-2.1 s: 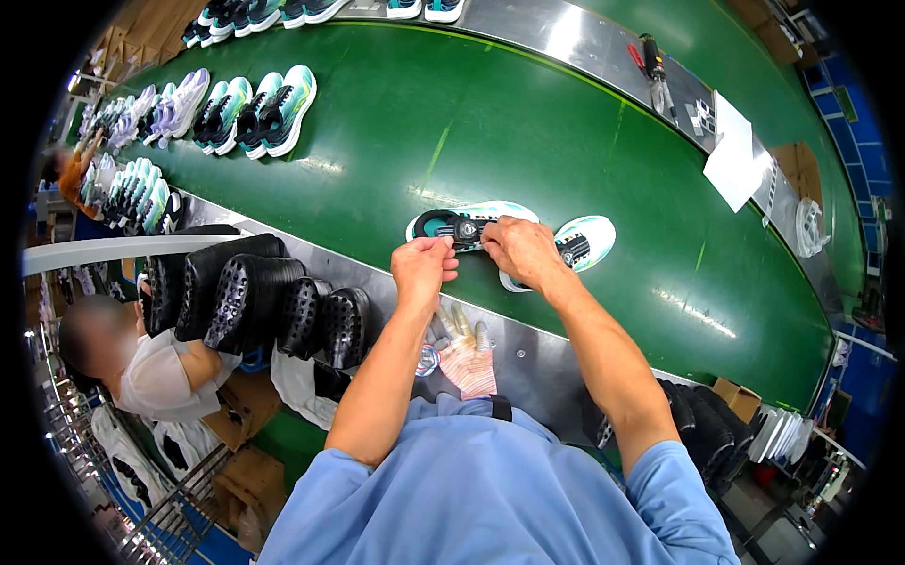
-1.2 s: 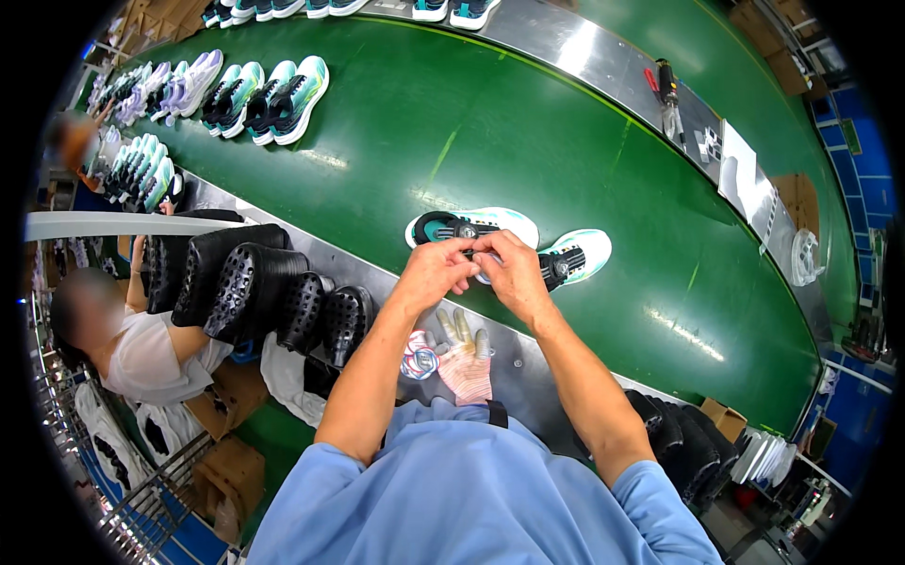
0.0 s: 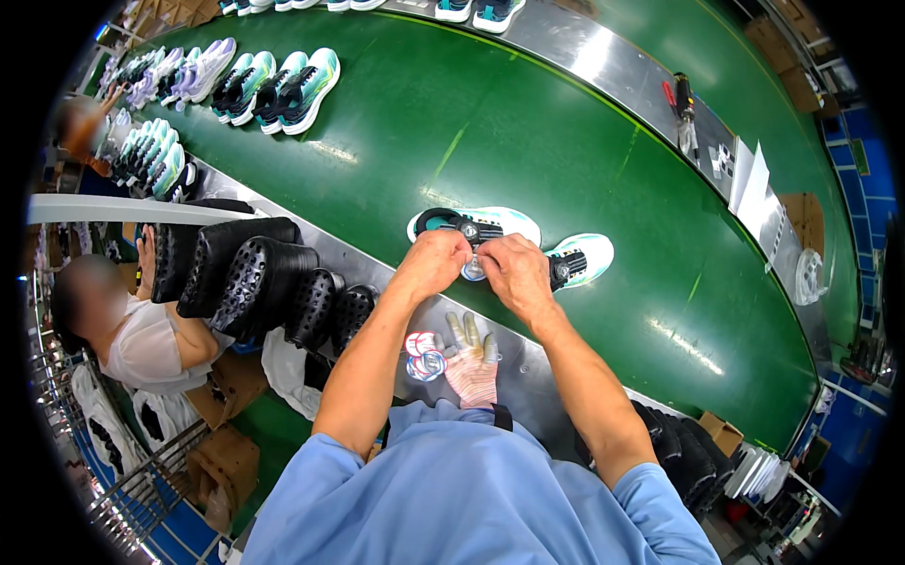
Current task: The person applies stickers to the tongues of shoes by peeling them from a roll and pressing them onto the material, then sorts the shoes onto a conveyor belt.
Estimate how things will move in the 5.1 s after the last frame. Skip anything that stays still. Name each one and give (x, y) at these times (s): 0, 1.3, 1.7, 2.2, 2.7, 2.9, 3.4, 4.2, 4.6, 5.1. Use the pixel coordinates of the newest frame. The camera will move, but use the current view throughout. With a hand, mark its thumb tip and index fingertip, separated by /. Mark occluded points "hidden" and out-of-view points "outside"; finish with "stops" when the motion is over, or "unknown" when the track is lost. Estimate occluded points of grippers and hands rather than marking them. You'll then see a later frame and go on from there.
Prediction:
white and teal sneaker with black dial tongue: (475, 226) (475, 226) (475, 226) (475, 226) (475, 226) (475, 226) (439, 208) (474, 200) (468, 171) (363, 105)
white and teal sneaker with black dial tongue: (571, 264) (571, 264) (571, 264) (571, 264) (571, 264) (571, 264) (571, 264) (514, 223) (508, 200) (396, 126)
left hand: (467, 253)/(464, 252) (458, 239)/(459, 240) (443, 233)/(448, 228) (440, 233)/(442, 232) (437, 231)/(438, 231) (433, 230)/(435, 227) (412, 231)/(420, 208) (446, 262)/(443, 242) (479, 247)/(464, 227) (366, 171)/(359, 157)
right hand: (486, 258)/(486, 250) (466, 231)/(464, 229) (458, 226)/(455, 230) (454, 226)/(450, 231) (448, 225)/(445, 229) (444, 224)/(442, 230) (443, 221)/(436, 224) (511, 252)/(534, 216) (532, 257)/(545, 235) (553, 253)/(555, 244)

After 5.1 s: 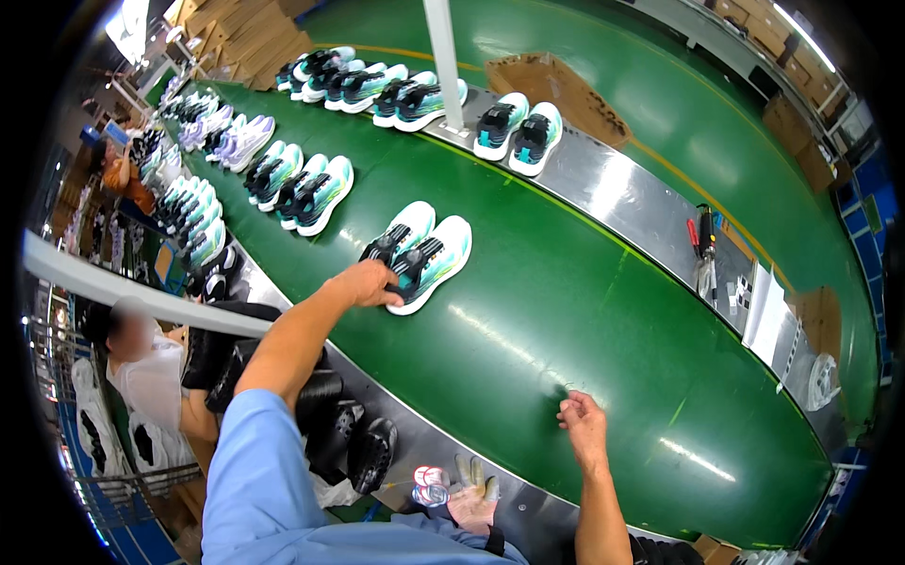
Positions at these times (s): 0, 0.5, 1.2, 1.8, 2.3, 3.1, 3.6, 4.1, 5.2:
white and teal sneaker with black dial tongue: (400, 237) (385, 238) (362, 239) stops
white and teal sneaker with black dial tongue: (430, 263) (385, 242) stops
white and teal sneaker with black dial tongue: (501, 124) (510, 115) (564, 349) (523, 436) stops
white and teal sneaker with black dial tongue: (536, 137) (541, 139) (609, 364) (554, 459) stops
round red, white and blue tag: hidden hidden hidden (420, 474) (423, 471) (446, 478) (446, 493) hidden (507, 514)
left hand: (396, 308)/(391, 289) (517, 171)/(524, 137) (582, 412)/(579, 405) (393, 491)/(389, 483) (394, 477)/(402, 474) (398, 468)/(403, 467) (419, 503)/(415, 491) (443, 452)/(450, 437) (433, 473)/(432, 460)
right hand: (564, 404)/(567, 394) (571, 406)/(575, 396) (606, 443)/(607, 432) (429, 477)/(427, 471) (428, 480)/(431, 476) (478, 476)/(476, 476) (471, 475)/(468, 475) (520, 481)/(519, 481) (504, 488)/(502, 489)

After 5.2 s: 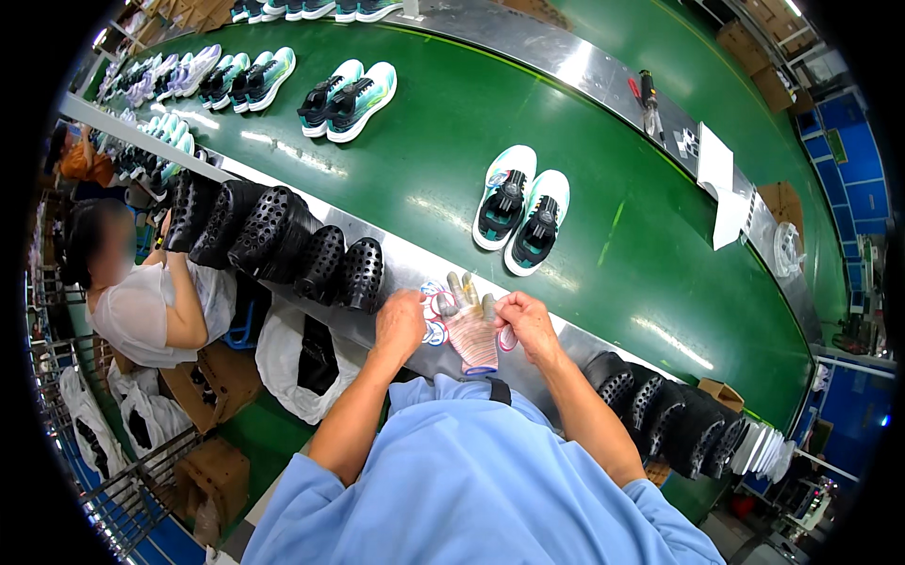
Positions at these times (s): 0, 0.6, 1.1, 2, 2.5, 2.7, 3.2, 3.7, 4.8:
white and teal sneaker with black dial tongue: (503, 196) (503, 196) (498, 177) (499, 166) (491, 177) (481, 166) (413, 121) (417, 112) (417, 112)
white and teal sneaker with black dial tongue: (537, 222) (537, 222) (540, 204) (533, 194) (524, 202) (514, 184) (448, 126) (439, 133) (439, 133)
round red, white and blue tag: (506, 338) hidden hidden hidden hidden hidden hidden hidden (468, 350)
left hand: (424, 306)/(420, 294) (503, 231)/(500, 228) (452, 191)/(465, 178) (480, 206)/(466, 170) (491, 223)/(461, 182) (473, 218)/(453, 176) (409, 158)/(389, 128) (410, 343)/(400, 342) (462, 285)/(466, 299)
right hand: (497, 307)/(496, 309) (534, 261)/(531, 267) (546, 189)/(545, 190) (557, 176)/(557, 180) (516, 244)/(543, 220) (512, 224)/(531, 198) (448, 160)/(464, 138) (495, 282)/(495, 287) (506, 361)/(489, 356)

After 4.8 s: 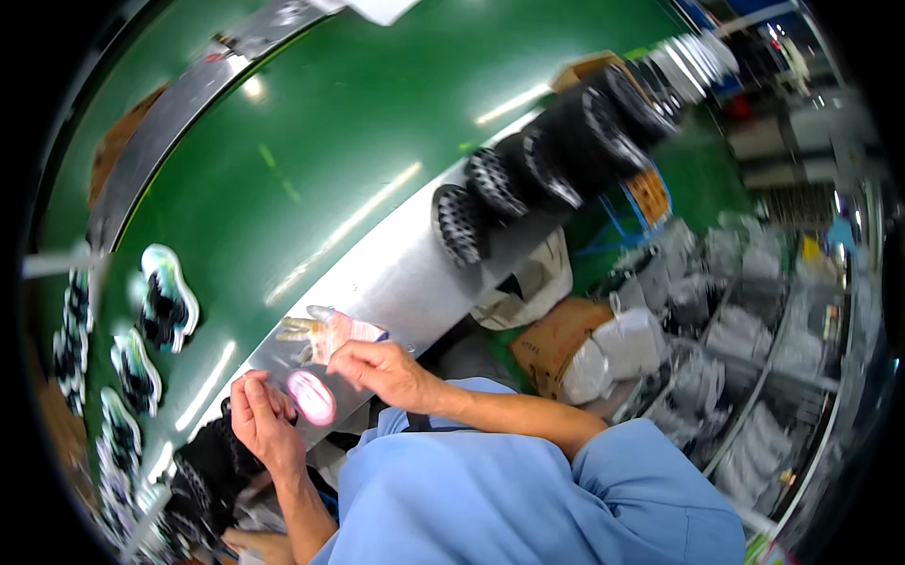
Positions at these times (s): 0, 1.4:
left hand: (247, 380)/(266, 377) (678, 264)/(659, 268)
right hand: (341, 364)/(334, 373) (687, 374)/(688, 372)

